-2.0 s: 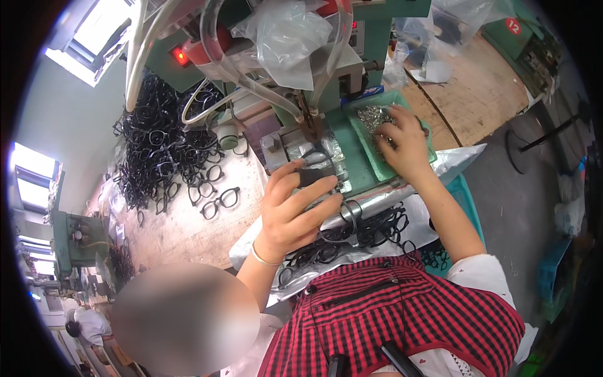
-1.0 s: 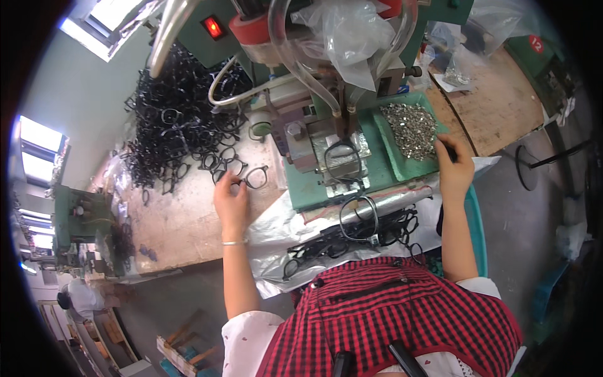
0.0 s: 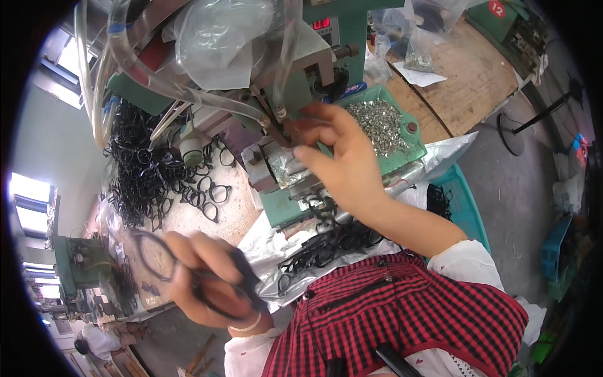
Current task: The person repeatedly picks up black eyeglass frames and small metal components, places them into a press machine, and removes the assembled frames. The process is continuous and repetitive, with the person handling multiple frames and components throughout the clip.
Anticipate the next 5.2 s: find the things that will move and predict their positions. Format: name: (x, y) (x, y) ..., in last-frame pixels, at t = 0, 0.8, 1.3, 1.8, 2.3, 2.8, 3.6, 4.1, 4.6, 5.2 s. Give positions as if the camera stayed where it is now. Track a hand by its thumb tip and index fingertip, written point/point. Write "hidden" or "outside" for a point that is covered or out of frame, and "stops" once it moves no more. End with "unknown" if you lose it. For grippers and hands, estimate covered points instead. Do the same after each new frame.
black eyeglass frame: (191, 275) (304, 183) (304, 183) (304, 183) (304, 183) hidden hidden hidden hidden hidden
black eyeglass frame: (210, 193) (210, 193) (207, 195) (206, 196) (238, 237) (315, 229) (309, 180) (309, 180) (309, 180) hidden
black eyeglass frame: hidden hidden hidden hidden hidden hidden hidden hidden (208, 192) (225, 205)
left hand: (187, 255)/(201, 251) (310, 217)/(337, 220) (202, 196)/(197, 184) (198, 189)/(202, 187) (233, 220)/(242, 212) (313, 194)/(326, 210) (220, 190)/(216, 193) (180, 184)/(179, 183) (204, 188)/(208, 189) (233, 207)/(234, 192)
right hand: (301, 153)/(304, 114) (365, 121)/(364, 114) (375, 123)/(372, 116) (367, 148)/(362, 139) (309, 146)/(316, 112) (363, 133)/(361, 121) (387, 117)/(384, 109) (405, 126)/(404, 120) (317, 142)/(320, 124) (322, 152)/(317, 123)

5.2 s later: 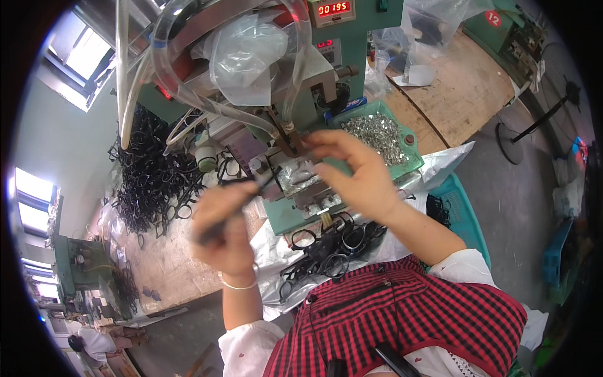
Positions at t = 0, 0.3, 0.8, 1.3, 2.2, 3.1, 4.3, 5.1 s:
black eyeglass frame: (236, 209) (305, 187) (307, 191) (307, 191) (307, 191) hidden hidden hidden
black eyeglass frame: hidden hidden hidden (216, 177) (213, 200) (310, 191) (307, 189) hidden
black eyeglass frame: hidden hidden hidden hidden hidden hidden (190, 234) (307, 198)
left hand: (243, 212)/(244, 198) (318, 226)/(323, 210) (231, 261)/(208, 253) (224, 174)/(209, 172) (187, 206)/(195, 191) (322, 235)/(321, 220) (193, 233)/(179, 227) (320, 203)/(344, 212)
right hand: (324, 164)/(319, 138) (376, 148)/(377, 140) (380, 141)/(382, 135) (388, 147)/(387, 139) (309, 161)/(315, 131) (386, 137)/(385, 133) (321, 154)/(320, 135) (362, 148)/(358, 132)

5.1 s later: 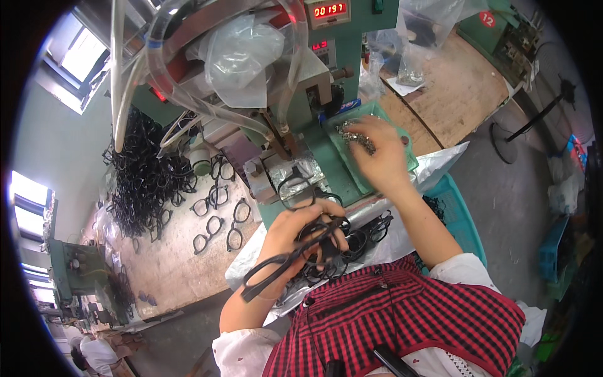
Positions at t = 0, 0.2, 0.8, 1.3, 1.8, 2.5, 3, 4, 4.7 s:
black eyeglass frame: (294, 257) (298, 253) (312, 229) (308, 238) (312, 238) (155, 179) (167, 166) (305, 192) (305, 192)
black eyeglass frame: (238, 224) (238, 224) (238, 224) (238, 224) (238, 224) (238, 224) (238, 224) (238, 224) (221, 190)
left hand: (315, 204)/(339, 213) (314, 198)/(338, 206) (276, 242)/(306, 227) (268, 216)/(328, 228) (296, 208)/(330, 221) (185, 200)/(183, 174) (170, 182)/(172, 157) (289, 227)/(290, 215) (204, 188)/(204, 189)
right hand: (356, 148)/(352, 133) (375, 147)/(376, 138) (369, 141)/(370, 136) (383, 169)/(382, 161) (308, 160)/(312, 135) (299, 162)/(312, 119) (297, 164)/(307, 120) (373, 142)/(376, 137) (370, 141)/(371, 135)

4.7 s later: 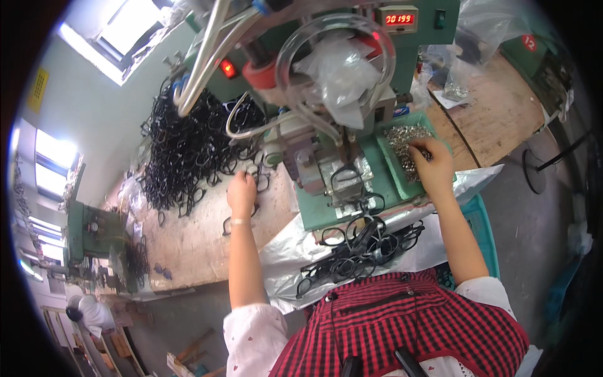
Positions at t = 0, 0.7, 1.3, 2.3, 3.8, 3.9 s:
black eyeglass frame: (258, 177) (255, 214) (344, 196) (345, 192) hidden hidden
black eyeglass frame: (240, 218) (240, 218) (240, 218) (240, 218) (352, 194) (350, 193)
left hand: (242, 173)/(241, 174) (256, 216)/(254, 208) (354, 231)/(363, 222) (217, 175)/(214, 175) (354, 199)/(370, 217) (361, 193)/(374, 211)
right hand: (414, 149)/(416, 143) (357, 159)/(364, 133) (394, 160)/(392, 143) (406, 139)/(407, 133) (408, 148)/(412, 133) (422, 142)/(426, 132)

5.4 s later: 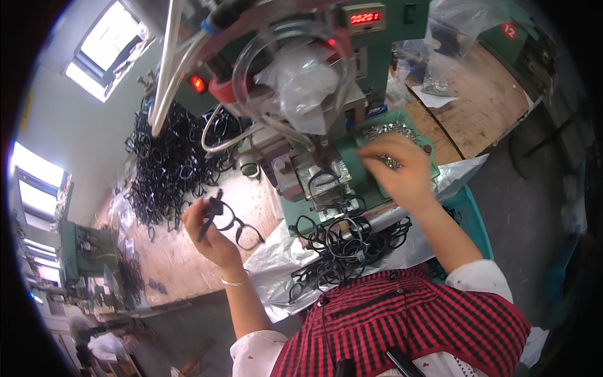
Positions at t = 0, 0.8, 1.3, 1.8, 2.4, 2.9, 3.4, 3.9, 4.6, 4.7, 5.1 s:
black eyeglass frame: (211, 216) (208, 163) (214, 156) (214, 158) (209, 216) (202, 210) (224, 219) (299, 199) (331, 190) stops
black eyeglass frame: (237, 226) (274, 200) (279, 189) (275, 195) (265, 226) (250, 228) (289, 202) hidden hidden hidden hidden
left hand: (209, 222)/(202, 202) (194, 174)/(197, 152) (197, 171)/(200, 150) (199, 165)/(200, 147) (217, 218)/(219, 204) (201, 213)/(202, 199) (221, 223)/(225, 203) (298, 216)/(299, 207) (315, 238)/(293, 221) (305, 237)/(288, 222) (356, 246)/(357, 242)
right hand: (368, 163)/(364, 153) (327, 165)/(334, 130) (325, 167)/(334, 133) (331, 163)/(336, 129) (382, 138)/(381, 126) (422, 145)/(417, 138) (328, 165)/(336, 136) (337, 190)/(341, 140) (397, 142)/(400, 139) (418, 140)/(415, 140) (388, 135)/(388, 128)

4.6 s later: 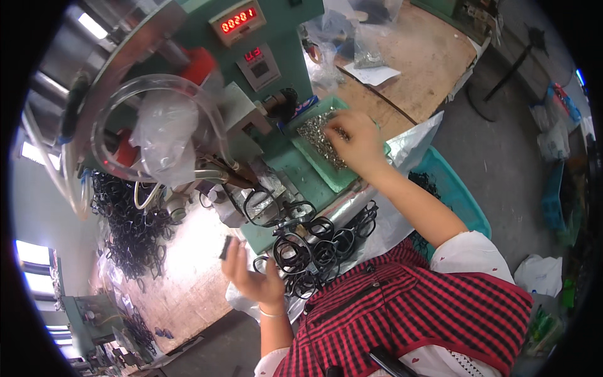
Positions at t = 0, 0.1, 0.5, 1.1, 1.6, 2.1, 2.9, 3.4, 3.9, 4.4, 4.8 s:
black eyeglass frame: hidden hidden hidden (304, 279) (302, 272) (180, 290) (259, 209) stops
left hand: (270, 255)/(241, 247) (263, 257)/(241, 247) (312, 253)/(313, 247) (317, 255)/(322, 259) (307, 273)/(316, 278) (173, 274)/(194, 262) (276, 210)/(289, 224) (265, 247)/(301, 252) (161, 270)/(164, 268) (174, 255)/(169, 259) (171, 250)/(177, 254)
right hand: (330, 131)/(333, 127) (352, 122)/(351, 123) (317, 128)/(315, 120) (287, 166)/(282, 160) (255, 182)/(253, 151) (255, 182)/(254, 151) (336, 121)/(337, 101) (323, 202)/(320, 193) (315, 177)/(314, 172) (322, 151)/(322, 147) (306, 180)/(303, 178)

